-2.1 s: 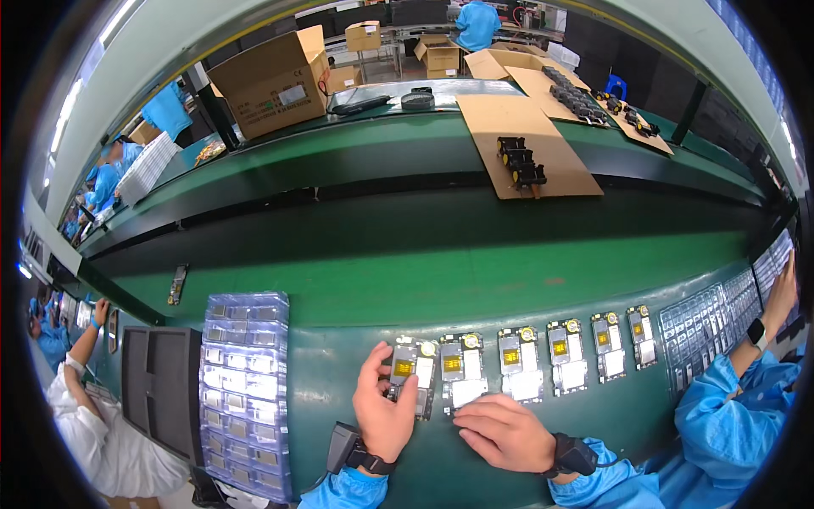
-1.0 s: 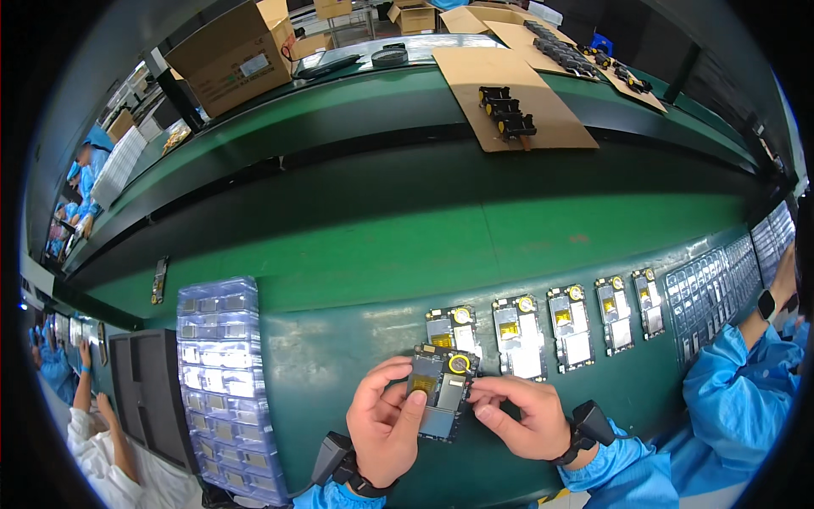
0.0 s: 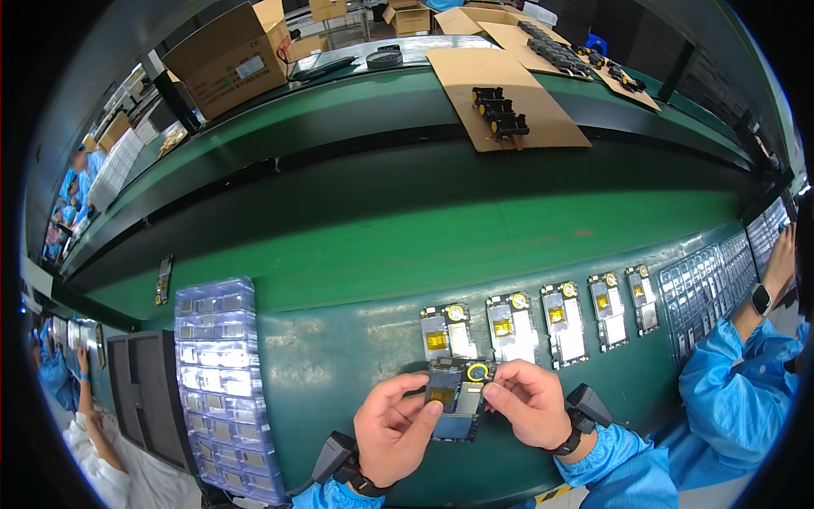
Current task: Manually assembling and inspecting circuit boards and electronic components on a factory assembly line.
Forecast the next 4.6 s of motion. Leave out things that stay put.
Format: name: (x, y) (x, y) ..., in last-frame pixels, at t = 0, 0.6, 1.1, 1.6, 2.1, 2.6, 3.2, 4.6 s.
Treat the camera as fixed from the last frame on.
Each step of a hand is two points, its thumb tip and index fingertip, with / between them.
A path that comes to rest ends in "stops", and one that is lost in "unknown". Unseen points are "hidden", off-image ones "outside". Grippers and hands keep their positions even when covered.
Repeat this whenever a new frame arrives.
circuit board with yellow-ringed coin cell: (458, 400) (458, 404) (460, 408) (444, 389) (434, 366) (431, 381) (436, 394) (451, 415)
left hand: (436, 407)/(418, 375) (435, 408)/(423, 374) (431, 409)/(425, 372) (419, 402)/(399, 364) (415, 369)/(396, 332) (424, 389)/(382, 340) (417, 407)/(390, 353) (431, 431)/(400, 371)
right hand: (490, 394)/(484, 383) (490, 394)/(485, 383) (493, 393)/(485, 382) (481, 404)/(476, 392) (472, 415)/(462, 390) (466, 425)/(463, 408) (467, 429)/(468, 419) (485, 412)/(455, 417)

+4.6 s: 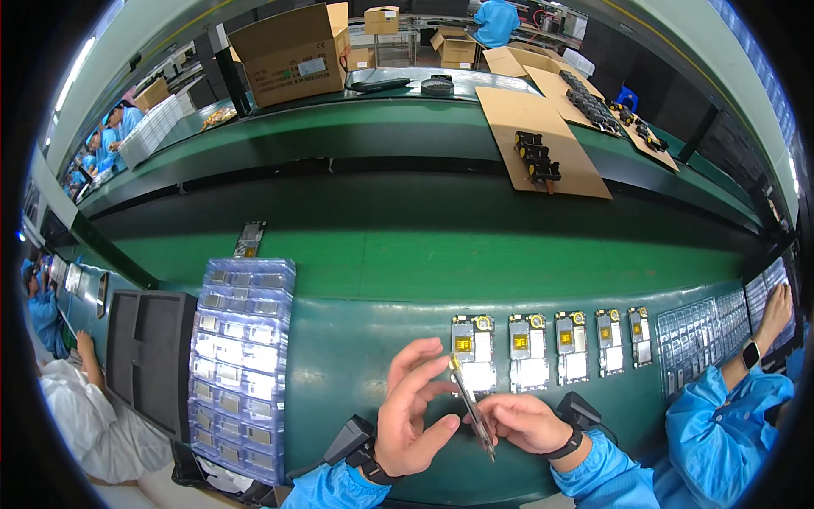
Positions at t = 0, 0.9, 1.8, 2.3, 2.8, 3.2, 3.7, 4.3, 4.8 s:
circuit board with yellow-ringed coin cell: (473, 407) (497, 403) (497, 402) (499, 405) (499, 406) (476, 414) stops
left hand: (457, 417)/(443, 357) (461, 412)/(457, 365) (461, 413)/(460, 366) unknown
right hand: (499, 411)/(470, 415) (525, 389)/(457, 431) (523, 400)/(454, 433) (527, 399)/(456, 433) (524, 405)/(461, 431) (499, 422)/(494, 408) (497, 429)/(495, 411) (497, 430)/(495, 412) (494, 435)/(499, 415)

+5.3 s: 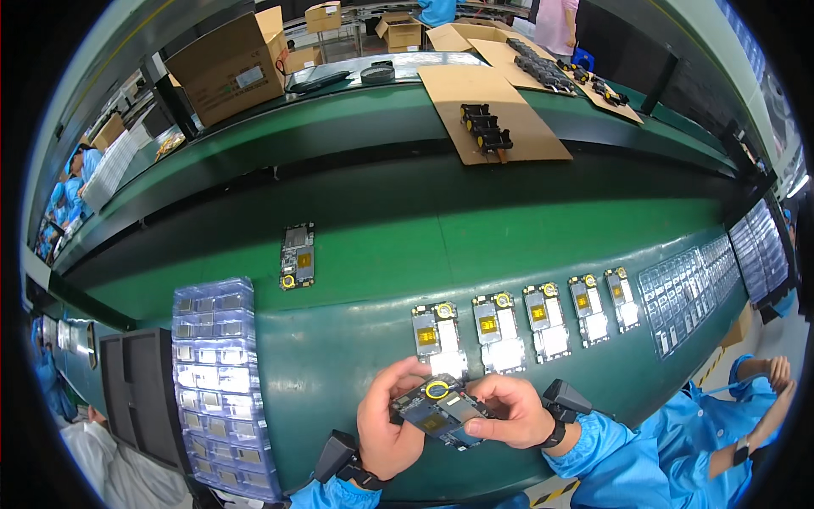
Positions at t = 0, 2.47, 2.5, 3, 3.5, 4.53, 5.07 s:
circuit board with yellow-ringed coin cell: (441, 412) (423, 389) (423, 390) (415, 379) (420, 378) (422, 375) (500, 293)
circuit board with yellow-ringed coin cell: (298, 256) (298, 256) (298, 256) (298, 256) (298, 256) (298, 256) (432, 239)
left hand: (426, 401)/(410, 358) (386, 388)/(381, 355) (386, 389)/(381, 356) (376, 385)/(367, 348) (387, 376)/(372, 337) (368, 343)/(354, 314) (416, 251)/(384, 227)
right hand: (469, 428)/(469, 407) (463, 415)/(445, 380) (463, 415)/(444, 380) (463, 404)/(446, 379) (460, 400)/(447, 386) (458, 393)/(446, 392) (523, 331)/(511, 324)

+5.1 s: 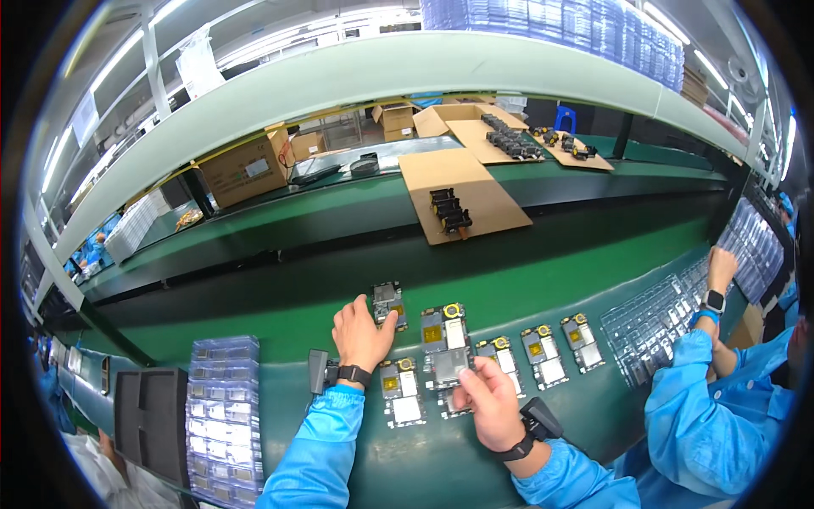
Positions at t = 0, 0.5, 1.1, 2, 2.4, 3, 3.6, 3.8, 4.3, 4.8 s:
circuit board with yellow-ringed coin cell: (446, 346) (435, 351) (551, 380) (589, 416) (589, 416) (589, 416) (589, 416) (589, 416) (589, 416) hidden
circuit board with yellow-ringed coin cell: (389, 307) (391, 303) (365, 313) (402, 380) (504, 416) (375, 432) (310, 440) (306, 441) (334, 420) (331, 416)
left hand: (387, 319)/(361, 300) (378, 320)/(361, 296) (340, 310)/(327, 295) (336, 342)/(350, 334) (418, 438)/(414, 408) (389, 455)/(382, 425) (366, 434)/(370, 414) (354, 425)/(365, 410) (355, 394)/(361, 381) (349, 391)/(356, 377)
right hand: (461, 374)/(454, 370) (452, 376)/(445, 370) (578, 407)/(568, 401) (508, 493)/(512, 472) (454, 497)/(453, 480) (466, 489)/(464, 477) (407, 507)/(401, 494) (368, 507)/(359, 492) (268, 488)/(254, 476) (260, 480)/(260, 478)

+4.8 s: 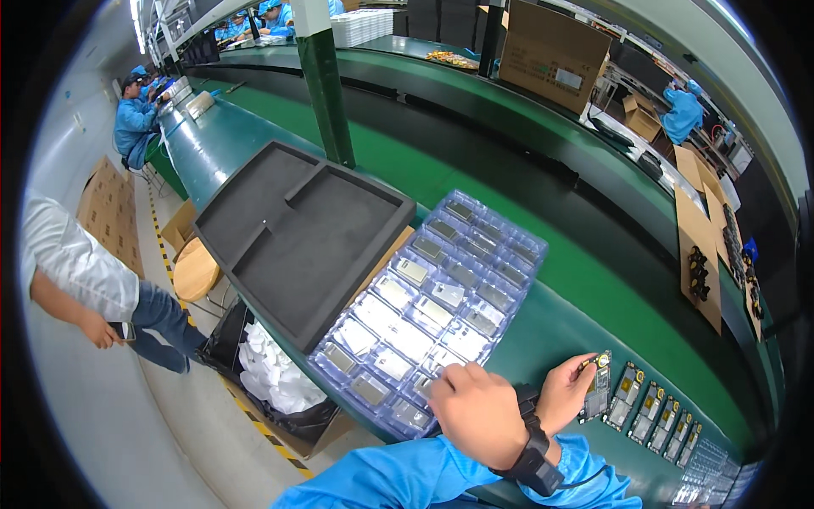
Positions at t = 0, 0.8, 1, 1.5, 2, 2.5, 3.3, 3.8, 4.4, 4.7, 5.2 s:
circuit board with yellow-ringed coin cell: (594, 388) (586, 382) (573, 388) (589, 439) (601, 447) (614, 435) stops
small metal shield cover: hidden hidden hidden (645, 408) (632, 420) (632, 428) (616, 435) stops
left hand: (597, 366)/(601, 356) (579, 364)/(578, 348) (574, 367)/(572, 349) (591, 409)/(601, 395) (606, 422)/(604, 417) (606, 412)/(613, 411) (611, 422)/(624, 411) (607, 434)/(624, 414) (612, 432)/(626, 417) (613, 430)/(623, 419) (611, 428)/(619, 417)
right hand: (450, 401)/(452, 398) (424, 402)/(427, 396) (526, 426)/(521, 411) (649, 416)/(649, 409) (629, 437)/(638, 426) (629, 443)/(644, 432) (615, 451)/(631, 438) stops

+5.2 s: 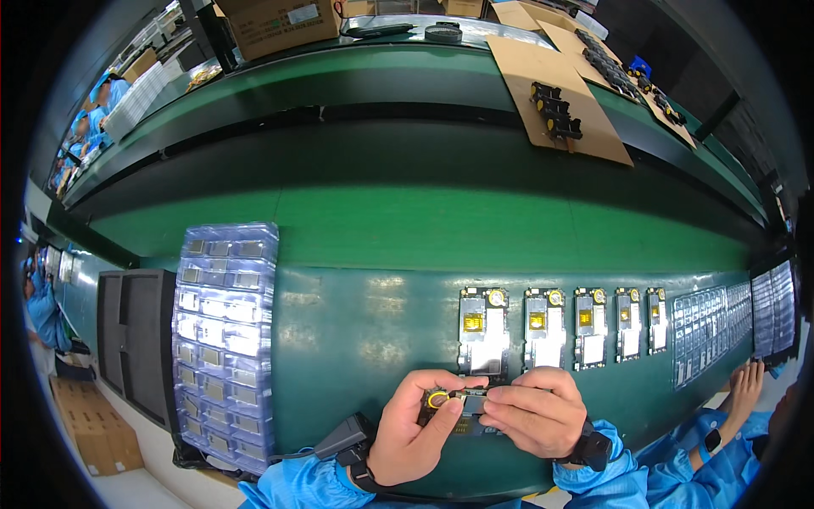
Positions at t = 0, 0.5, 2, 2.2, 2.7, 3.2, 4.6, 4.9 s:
left hand: (456, 403)/(459, 385) (455, 401)/(458, 383) (453, 410)/(454, 391) (459, 410)/(457, 388) (462, 413)/(460, 392) (461, 407)/(451, 374) (457, 412)/(453, 355) (444, 415)/(455, 353)
right hand: (491, 416)/(493, 405) (491, 414)/(492, 402) (489, 417)/(490, 389) (492, 415)/(492, 387) (489, 419)/(495, 390) (485, 424)/(484, 386) (492, 414)/(494, 378) (495, 411)/(494, 377)

